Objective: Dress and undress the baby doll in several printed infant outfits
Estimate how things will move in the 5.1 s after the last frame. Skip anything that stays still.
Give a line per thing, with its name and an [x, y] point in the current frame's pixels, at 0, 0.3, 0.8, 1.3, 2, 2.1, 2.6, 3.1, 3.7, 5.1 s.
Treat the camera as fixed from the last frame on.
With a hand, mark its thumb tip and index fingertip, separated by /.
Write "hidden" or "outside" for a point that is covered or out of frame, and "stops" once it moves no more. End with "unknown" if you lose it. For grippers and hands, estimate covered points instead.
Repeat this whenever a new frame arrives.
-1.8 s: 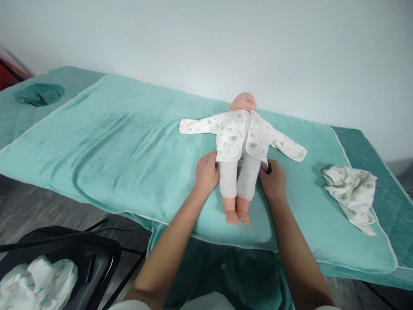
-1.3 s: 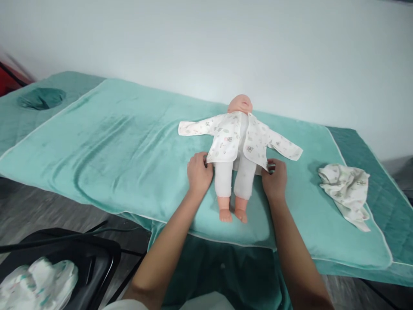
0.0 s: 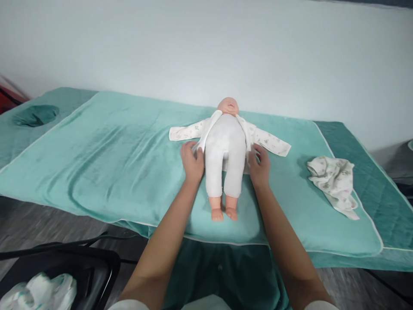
white printed baby shirt: [247, 134] [252, 137] [255, 142] [256, 153] stops
white printed baby pants: [334, 181] [334, 181] [334, 181] [319, 176] [238, 184] [238, 180] [202, 203] [212, 241] [215, 239] [216, 202]
left hand: [198, 150]/[196, 144] [203, 156]/[200, 146] [196, 161]/[196, 151] [198, 168]/[202, 160] [212, 193]/[215, 177] [200, 184]/[199, 172] [160, 149]/[145, 128] unknown
right hand: [253, 153]/[254, 146] [247, 163]/[250, 152] [289, 177]/[296, 165] [326, 175]/[323, 174] [319, 161]/[258, 152] [299, 161]/[267, 158] [234, 219]/[251, 176] unknown

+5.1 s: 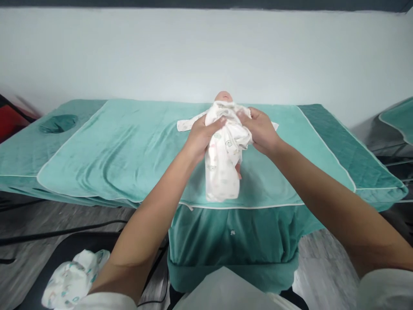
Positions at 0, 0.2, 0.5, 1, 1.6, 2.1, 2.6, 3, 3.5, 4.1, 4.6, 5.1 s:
white printed baby pants: [225, 150] [220, 146] [222, 148] [225, 151] [227, 151] [234, 166] [237, 180] [236, 175] [235, 162] [230, 148] [223, 151] [223, 155]
left hand: [234, 122]/[231, 119] [228, 112]/[226, 114] [235, 130]/[233, 127] [233, 125]/[235, 125] [228, 121]/[231, 119] [243, 157]/[241, 157] [233, 171]/[234, 168] [242, 170]/[238, 167] [240, 150]/[237, 147] [231, 134]/[229, 129] [229, 133]/[224, 131] [230, 135]/[226, 133]

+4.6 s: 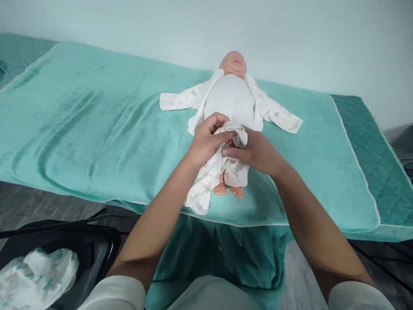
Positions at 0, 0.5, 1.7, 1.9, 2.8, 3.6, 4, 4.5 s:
white printed baby pants: [221, 164] [221, 168] [227, 157] [228, 157] [238, 159] [233, 181] [227, 184] [221, 180]
left hand: [235, 134]/[228, 129] [236, 139]/[230, 132] [229, 139]/[233, 131] [234, 141]/[236, 132] [247, 147]/[242, 143] [232, 194]/[234, 188] [206, 195]/[208, 195] [202, 182]/[203, 187]
right hand: [221, 153]/[229, 148] [225, 148]/[232, 151] [237, 135]/[239, 135] [234, 133]/[241, 137] [231, 135]/[236, 136] [226, 161]/[227, 158] [222, 173]/[228, 162] [218, 176]/[225, 169]

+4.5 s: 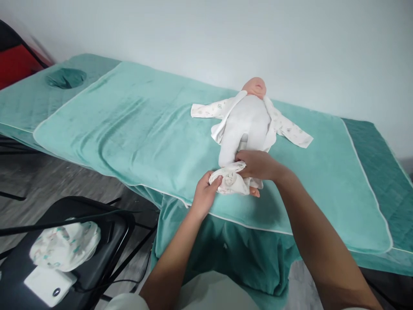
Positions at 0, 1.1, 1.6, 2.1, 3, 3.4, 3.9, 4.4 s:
white printed baby shirt: [274, 120] [274, 120] [274, 120] [274, 120] [275, 123] [280, 133] [285, 130] [285, 130]
white printed baby pants: [234, 180] [230, 166] [238, 158] [242, 159] [239, 161] [239, 161] [241, 160] [239, 164]
left hand: [221, 175]/[221, 181] [219, 149]/[219, 151] [229, 134]/[227, 134] [221, 132]/[224, 138] [206, 115]/[202, 116] [197, 122]/[196, 122] [221, 130]/[222, 131] [218, 133]/[221, 133]
right hand: [234, 173]/[240, 168] [238, 160]/[236, 160] [241, 149]/[240, 149] [259, 132]/[261, 136] [274, 135]/[276, 134] [306, 153]/[309, 148] [275, 155]/[276, 152] [255, 147]/[258, 152]

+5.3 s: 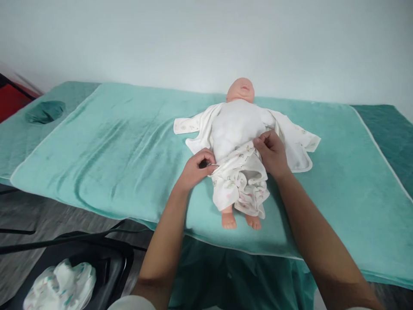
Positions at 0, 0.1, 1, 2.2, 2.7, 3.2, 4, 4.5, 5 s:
baby doll: [237, 133] [237, 133] [237, 133] [237, 133] [239, 123] stops
white printed baby pants: [241, 181] [239, 179] [235, 166] [237, 170] [240, 166] stops
left hand: [219, 167]/[213, 166] [219, 169]/[212, 168] [216, 124]/[209, 128] [217, 138]/[211, 144] [217, 136]/[213, 137] [220, 130]/[217, 137] [224, 139]/[223, 139] [225, 140]/[224, 135] [225, 146]/[224, 143]
right hand: [256, 136]/[263, 143] [256, 139]/[261, 145] [273, 136]/[270, 136] [258, 147]/[262, 140] [256, 141]/[265, 138] [255, 141]/[263, 137] [250, 145]/[249, 134] [254, 142]/[254, 134] [257, 143]/[254, 135]

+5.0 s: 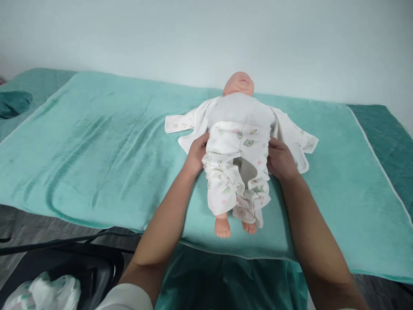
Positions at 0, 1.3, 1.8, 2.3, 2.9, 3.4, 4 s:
white printed baby pants: [237, 168] [233, 172] [233, 168] [235, 159] stops
left hand: [222, 148]/[221, 145] [214, 125]/[211, 129] [217, 117]/[215, 122] [214, 106]/[210, 113] [222, 113]/[218, 116] [222, 100]/[217, 105] [220, 112]/[228, 104]
right hand: [257, 146]/[253, 137] [251, 142]/[258, 144] [250, 137]/[256, 142] [249, 106]/[255, 119] [249, 118]/[255, 122] [247, 104]/[256, 109] [249, 110]/[244, 107]

